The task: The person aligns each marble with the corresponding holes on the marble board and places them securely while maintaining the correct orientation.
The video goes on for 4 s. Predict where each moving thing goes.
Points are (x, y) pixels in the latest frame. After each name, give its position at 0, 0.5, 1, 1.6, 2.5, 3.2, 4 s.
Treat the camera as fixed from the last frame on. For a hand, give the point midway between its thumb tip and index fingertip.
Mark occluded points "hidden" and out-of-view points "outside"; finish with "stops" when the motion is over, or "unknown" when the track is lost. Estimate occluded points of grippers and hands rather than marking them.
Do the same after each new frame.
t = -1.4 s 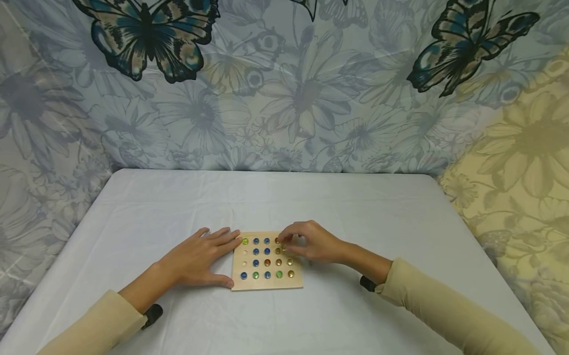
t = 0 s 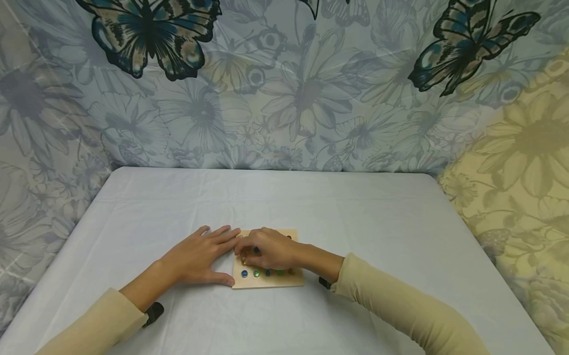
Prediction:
clear glass marble: hidden (311, 261) (311, 261) (311, 261) (309, 260) (297, 249) (260, 245)
right hand: (247, 261) (257, 250) (293, 240) (309, 260) (314, 262) (302, 252) (266, 246)

